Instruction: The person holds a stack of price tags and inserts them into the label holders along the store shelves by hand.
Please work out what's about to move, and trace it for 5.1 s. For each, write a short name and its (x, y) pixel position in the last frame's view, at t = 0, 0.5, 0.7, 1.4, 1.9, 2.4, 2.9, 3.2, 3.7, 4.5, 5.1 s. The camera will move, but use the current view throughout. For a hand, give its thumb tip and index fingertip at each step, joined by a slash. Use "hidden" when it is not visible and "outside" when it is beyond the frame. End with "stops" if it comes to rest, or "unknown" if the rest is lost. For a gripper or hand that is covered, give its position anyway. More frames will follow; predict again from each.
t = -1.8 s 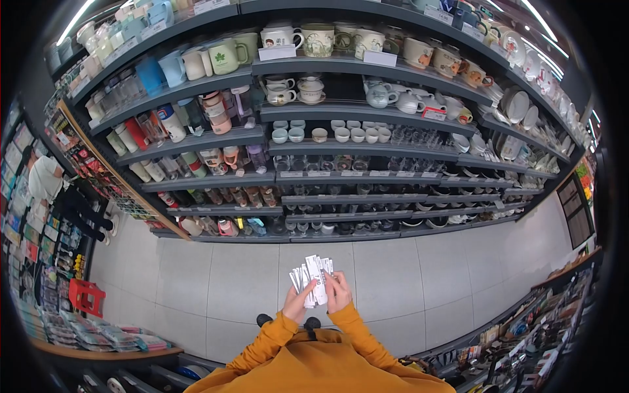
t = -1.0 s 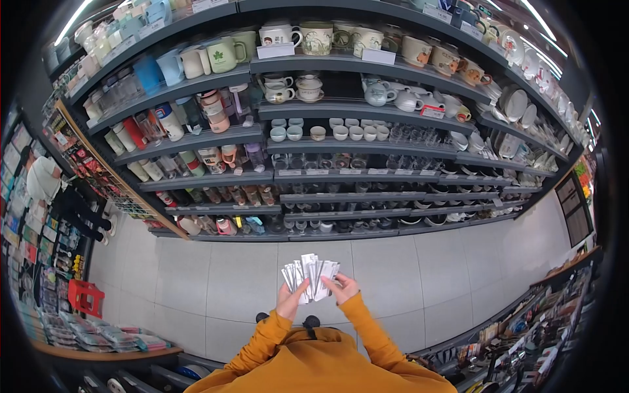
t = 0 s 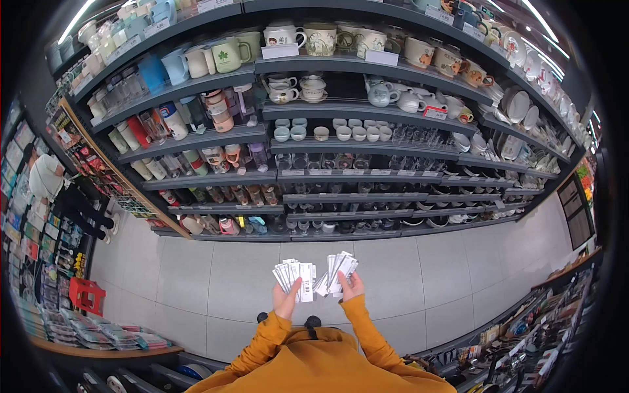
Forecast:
left hand: (299, 280)/(296, 273) (312, 285)/(311, 279) (311, 284)/(311, 280) (314, 282)/(317, 281) (317, 281)/(321, 274) (308, 274)/(317, 268) (311, 279)/(319, 276) (312, 281)/(310, 272) (311, 283)/(312, 277) (306, 276)/(310, 275) (319, 282)/(321, 275)
right hand: (340, 274)/(340, 268) (325, 282)/(328, 275) (321, 284)/(324, 278) (326, 281)/(325, 276) (322, 279)/(321, 273) (318, 280)/(318, 275) (324, 278)/(332, 271) (325, 281)/(331, 280) (335, 276)/(339, 274) (324, 283)/(328, 279) (326, 277)/(325, 277)

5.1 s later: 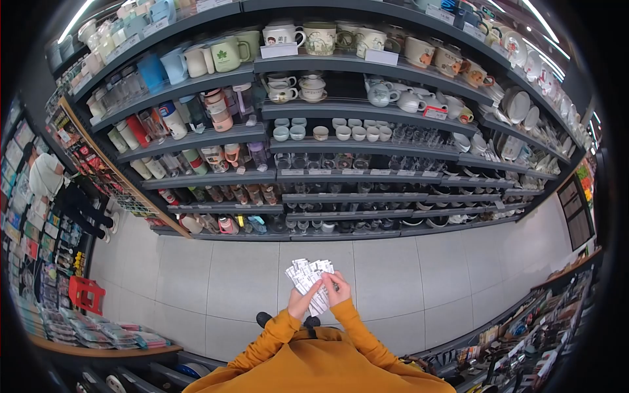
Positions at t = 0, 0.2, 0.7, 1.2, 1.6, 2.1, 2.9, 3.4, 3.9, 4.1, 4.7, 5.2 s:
stack of white price tags: (310, 283) (310, 284) (316, 281) (306, 273) (308, 259) (321, 254) (325, 244) (330, 249) (344, 255) (361, 264) (424, 270) (492, 254)
white 3.50 price tag: hidden hidden hidden hidden hidden hidden (332, 239) (333, 245) (351, 251) (367, 260) (427, 268) hidden
left hand: (318, 283)/(319, 276) (317, 283)/(318, 274) (312, 282)/(317, 276) (309, 272)/(317, 269) (321, 257)/(324, 251) (321, 236)/(310, 221) (289, 220)/(320, 213) (276, 245)/(304, 208) (340, 279)/(323, 210) (370, 275)/(360, 243) (439, 277)/(441, 251) (504, 258)/(507, 242)
right hand: (324, 277)/(324, 278) (330, 271)/(321, 273) (332, 274)/(335, 267) (313, 281)/(315, 269) (319, 281)/(325, 269) (355, 264)/(345, 256) (346, 250)/(351, 234) (342, 253)/(354, 235) (358, 252)/(361, 240) (370, 256)/(372, 243) (427, 271)/(423, 261) (497, 257)/(490, 249)

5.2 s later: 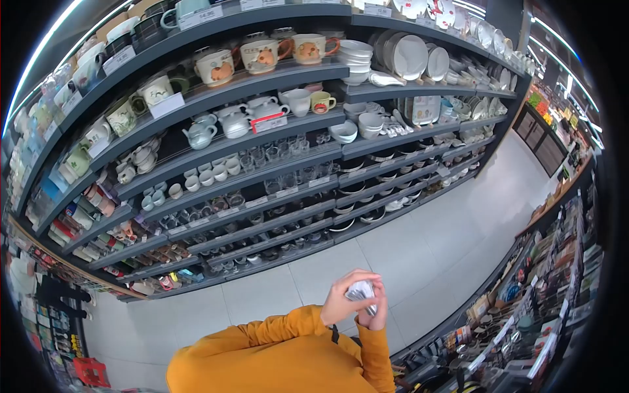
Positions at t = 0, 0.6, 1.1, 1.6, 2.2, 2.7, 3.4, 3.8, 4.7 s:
stack of white price tags: (362, 294) (465, 252) (482, 219) (478, 196) (482, 178) (488, 166) (483, 166) (477, 173) (479, 166)
white 3.50 price tag: hidden hidden (487, 216) (482, 191) (485, 169) (491, 155) (486, 154) (480, 159) (484, 154)
white 33.50 price tag: hidden hidden hidden hidden (485, 179) (489, 165) (484, 165) (478, 172) (482, 166)
left hand: (377, 300)/(378, 276) (476, 250)/(471, 234) (485, 221)/(481, 216) (483, 193)/(480, 190) (485, 174)/(482, 175) (491, 160)/(487, 159) (486, 159)/(482, 158) (479, 166)/(475, 166) (482, 161)/(479, 161)
right hand: (379, 291)/(370, 279) (472, 248)/(467, 250) (491, 215)/(489, 215) (486, 194)/(485, 194) (488, 167)/(484, 165) (494, 150)/(489, 147) (489, 151)/(484, 146) stops

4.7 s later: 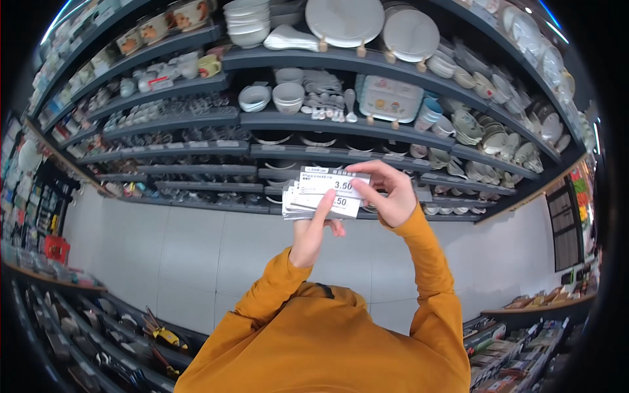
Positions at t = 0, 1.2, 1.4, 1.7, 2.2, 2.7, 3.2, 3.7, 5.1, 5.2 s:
stack of white price tags: (318, 201) (501, 197) (509, 195) (512, 190) (511, 186) (510, 188) (512, 188) (509, 190) (407, 240) (398, 237)
white 3.50 price tag: (333, 183) (511, 157) (525, 126) (520, 112) (516, 112) (516, 113) stops
white 33.50 price tag: (327, 203) (503, 196) (510, 194) (513, 188) (512, 185) (511, 186) (513, 187) (511, 187) (444, 209) (438, 212)
left hand: (328, 195)/(335, 193) (507, 197)/(502, 190) (513, 194)/(508, 187) (517, 189)/(510, 183) (515, 185)/(509, 180) (515, 186)/(507, 181) (516, 187)/(511, 183) (513, 189)/(511, 190) (417, 234)/(412, 229) (406, 232)/(406, 232)
right hand: (357, 186)/(351, 173) (524, 163)/(521, 160) (533, 132)/(532, 128) (530, 119)/(530, 116) (525, 116)/(523, 112) (525, 116)/(521, 112) (524, 119)/(522, 116) (516, 193)/(515, 188) (454, 220)/(452, 215) (448, 221)/(447, 215)

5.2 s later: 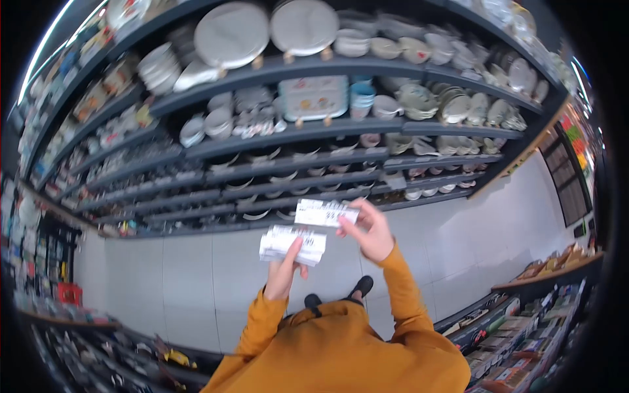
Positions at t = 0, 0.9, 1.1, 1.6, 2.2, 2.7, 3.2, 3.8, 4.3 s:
stack of white price tags: (292, 246) (246, 254) (244, 254) (245, 249) (252, 246) (280, 250) (359, 216) (428, 189) (431, 180)
white 33.50 price tag: (326, 214) (275, 228) (275, 226) (271, 225) (280, 223) (308, 240) (385, 210) (428, 119) (425, 119)
white 5.90 price tag: (298, 241) (254, 250) (252, 250) (252, 245) (259, 242) (286, 250) (364, 217) (431, 189) (434, 181)
left hand: (297, 240)/(304, 238) (254, 252)/(259, 236) (253, 252)/(258, 237) (252, 247)/(262, 243) (259, 242)/(268, 237) (290, 249)/(291, 232) (370, 215)/(369, 206) (432, 184)/(431, 183) (436, 176)/(434, 176)
right hand: (341, 222)/(343, 214) (288, 232)/(292, 226) (288, 232)/(292, 225) (284, 231)/(287, 224) (294, 230)/(296, 219) (323, 242)/(322, 227) (396, 210)/(391, 203) (434, 117)/(433, 116) (431, 118)/(429, 118)

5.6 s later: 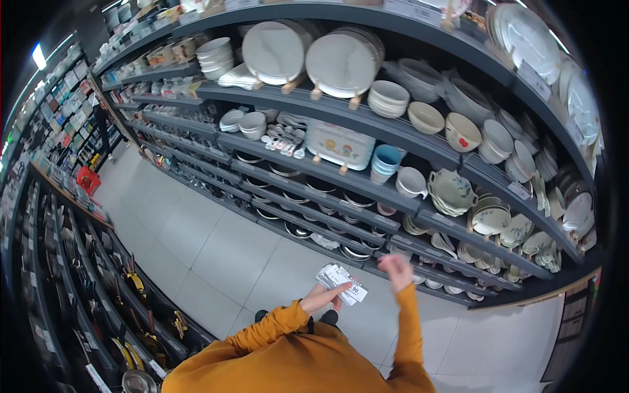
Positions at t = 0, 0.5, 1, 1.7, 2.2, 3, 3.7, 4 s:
stack of white price tags: (341, 284) (229, 280) (189, 288) (184, 288) (183, 290) (185, 297) (199, 304) (226, 309)
white 5.90 price tag: (347, 285) (256, 278) (183, 235) (152, 226) (146, 226) (144, 235) (181, 254) (323, 178)
left hand: (349, 285)/(355, 283) (233, 284)/(242, 283) (190, 291)/(201, 289) (185, 292)/(196, 290) (183, 293)/(196, 292) (185, 300)/(197, 299) (200, 308)/(210, 311) (227, 314)/(242, 312)
right hand: (385, 262)/(383, 262) (259, 285)/(262, 285) (185, 248)/(187, 243) (153, 240)/(159, 235) (147, 240)/(153, 235) (144, 252)/(152, 243) (184, 266)/(193, 254) (329, 190)/(337, 178)

